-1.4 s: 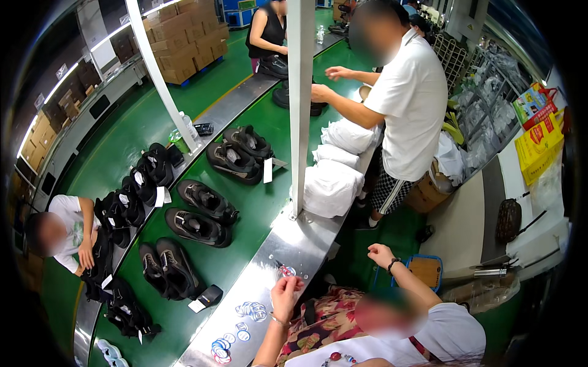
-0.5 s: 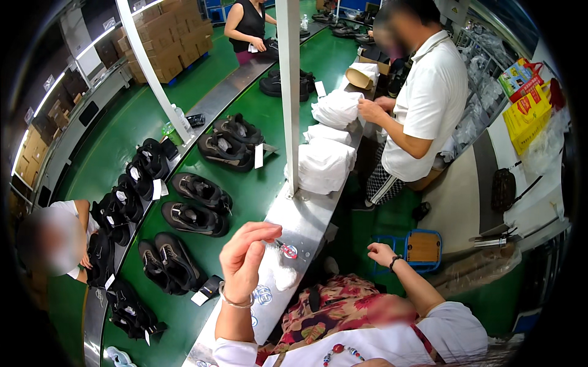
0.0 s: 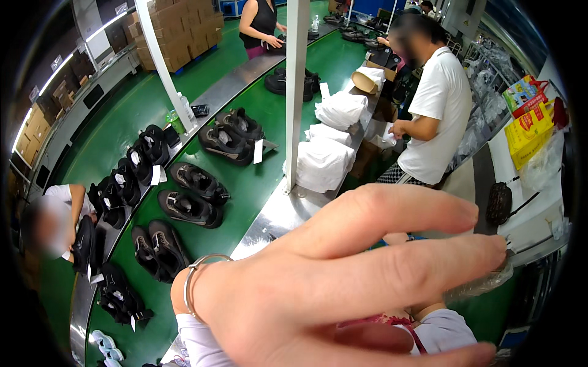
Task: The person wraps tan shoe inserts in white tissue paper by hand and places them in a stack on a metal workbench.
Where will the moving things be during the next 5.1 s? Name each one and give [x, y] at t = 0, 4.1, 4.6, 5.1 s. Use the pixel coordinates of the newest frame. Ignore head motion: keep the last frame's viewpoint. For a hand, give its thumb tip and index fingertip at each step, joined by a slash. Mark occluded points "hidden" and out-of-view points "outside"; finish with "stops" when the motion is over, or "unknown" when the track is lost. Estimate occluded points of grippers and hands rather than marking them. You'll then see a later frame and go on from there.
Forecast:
left hand: [401, 356]/[425, 272] [236, 266]/[234, 235] [321, 288]/[320, 282] [350, 298]/[345, 293]
right hand: [372, 221]/[370, 212] [535, 296]/[541, 278] [427, 246]/[426, 245] [403, 285]/[402, 284]

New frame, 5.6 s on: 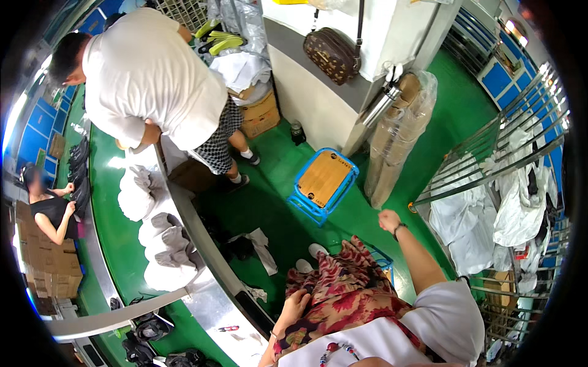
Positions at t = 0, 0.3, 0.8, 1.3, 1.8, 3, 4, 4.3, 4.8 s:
stack of tan shoe inserts: hidden hidden hidden [240, 90] [240, 90] [240, 90] [240, 90] [238, 89] [252, 89]
left hand: [309, 296]/[305, 291] [290, 289]/[287, 284] [282, 244]/[278, 241] [294, 184]/[292, 181] [288, 176]/[286, 175] [272, 209]/[272, 211] [262, 203]/[260, 206] [258, 197]/[256, 201] [257, 191]/[256, 194]
right hand: [380, 217]/[378, 217] [387, 259]/[389, 262] [353, 228]/[350, 227] [372, 198]/[371, 197] [365, 202]/[364, 202] [273, 117]/[274, 115] [254, 99]/[259, 96] [249, 91]/[251, 91] [266, 94]/[268, 94]

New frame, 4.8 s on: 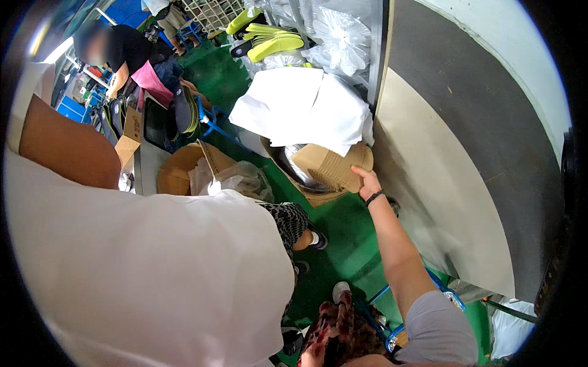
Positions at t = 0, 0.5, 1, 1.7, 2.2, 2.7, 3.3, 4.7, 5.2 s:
stack of tan shoe inserts: [333, 167] [377, 264] outside hidden outside outside outside outside outside
left hand: [325, 341]/[322, 340] [335, 336]/[331, 325] unknown
right hand: [353, 168]/[353, 162] [403, 264]/[398, 247] outside/[377, 359] outside outside outside outside unknown

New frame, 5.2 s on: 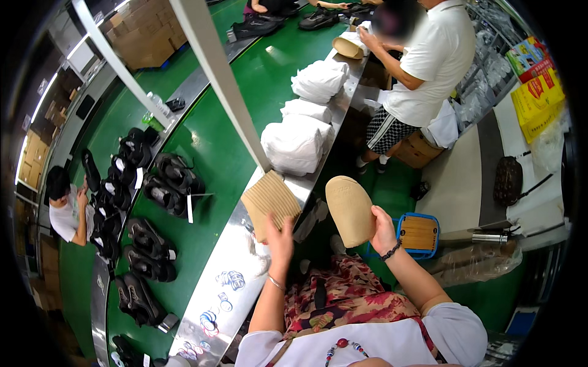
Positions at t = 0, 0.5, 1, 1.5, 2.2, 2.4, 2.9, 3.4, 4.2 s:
single tan shoe insert: [350, 211] [327, 236] [342, 229] [357, 209] [343, 184] hidden hidden hidden hidden
white tissue paper sheet: hidden hidden [377, 93] [381, 99] [375, 164] [372, 188] [382, 208] [372, 199] [368, 176]
left hand: [289, 219]/[271, 211] [309, 237]/[312, 232] [329, 228]/[330, 227] [347, 210]/[347, 210] [353, 191]/[353, 189] [351, 197]/[353, 191] [348, 203]/[347, 187] [341, 204]/[343, 189] [353, 200]/[331, 192]
right hand: [376, 208]/[370, 208] [355, 226]/[350, 227] [374, 135]/[375, 125] [370, 118]/[370, 119] [378, 210]/[380, 208] [383, 219]/[379, 215] [361, 211]/[350, 183] [352, 212]/[348, 162] [355, 183]/[349, 155]

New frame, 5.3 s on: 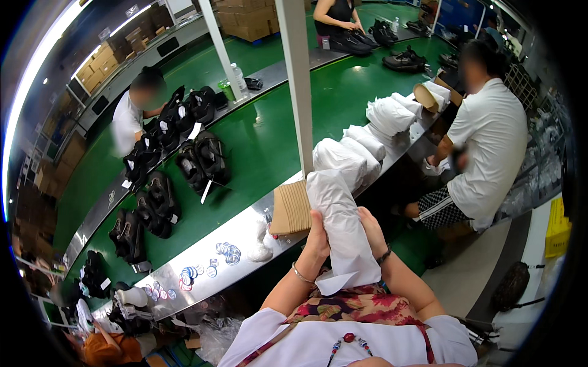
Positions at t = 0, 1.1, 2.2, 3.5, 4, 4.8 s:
white tissue paper sheet: [342, 229] [342, 206] [332, 200] [419, 94] [409, 107] [409, 107]
left hand: [311, 212]/[340, 202] [326, 198]/[343, 192] [319, 202]/[342, 185] [369, 196]/[359, 189] [369, 207]/[362, 202] [367, 236]/[364, 236]
right hand: [360, 212]/[350, 212] [372, 225]/[388, 210] [391, 221]/[370, 214] [420, 109]/[430, 103] [419, 135]/[432, 130] [403, 205]/[402, 204]

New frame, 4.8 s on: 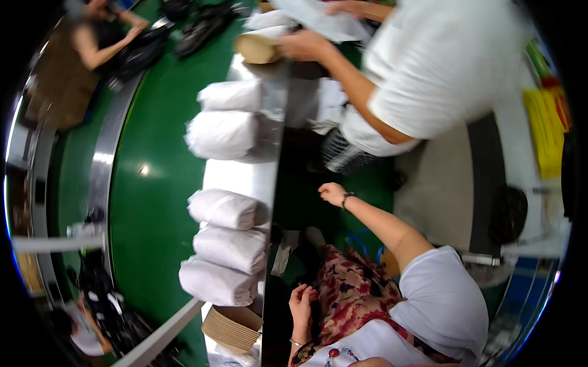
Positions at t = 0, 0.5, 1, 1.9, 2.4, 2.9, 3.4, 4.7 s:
second stack of tan shoe inserts: hidden hidden [497, 251] [497, 251] [497, 249] [501, 259] [495, 287] [429, 298]
left hand: [308, 289]/[307, 285] [302, 306]/[302, 302] [325, 313]/[324, 310] [355, 316]/[351, 313] [356, 317]/[350, 314] [359, 316]/[353, 313] [378, 306]/[371, 304] [431, 326]/[421, 295]
right hand: [321, 196]/[319, 192] [362, 275]/[361, 274] [392, 304]/[392, 301] [500, 250]/[498, 249] [499, 245]/[496, 245] [505, 264]/[504, 262] [497, 300]/[497, 294] [442, 285]/[435, 281]

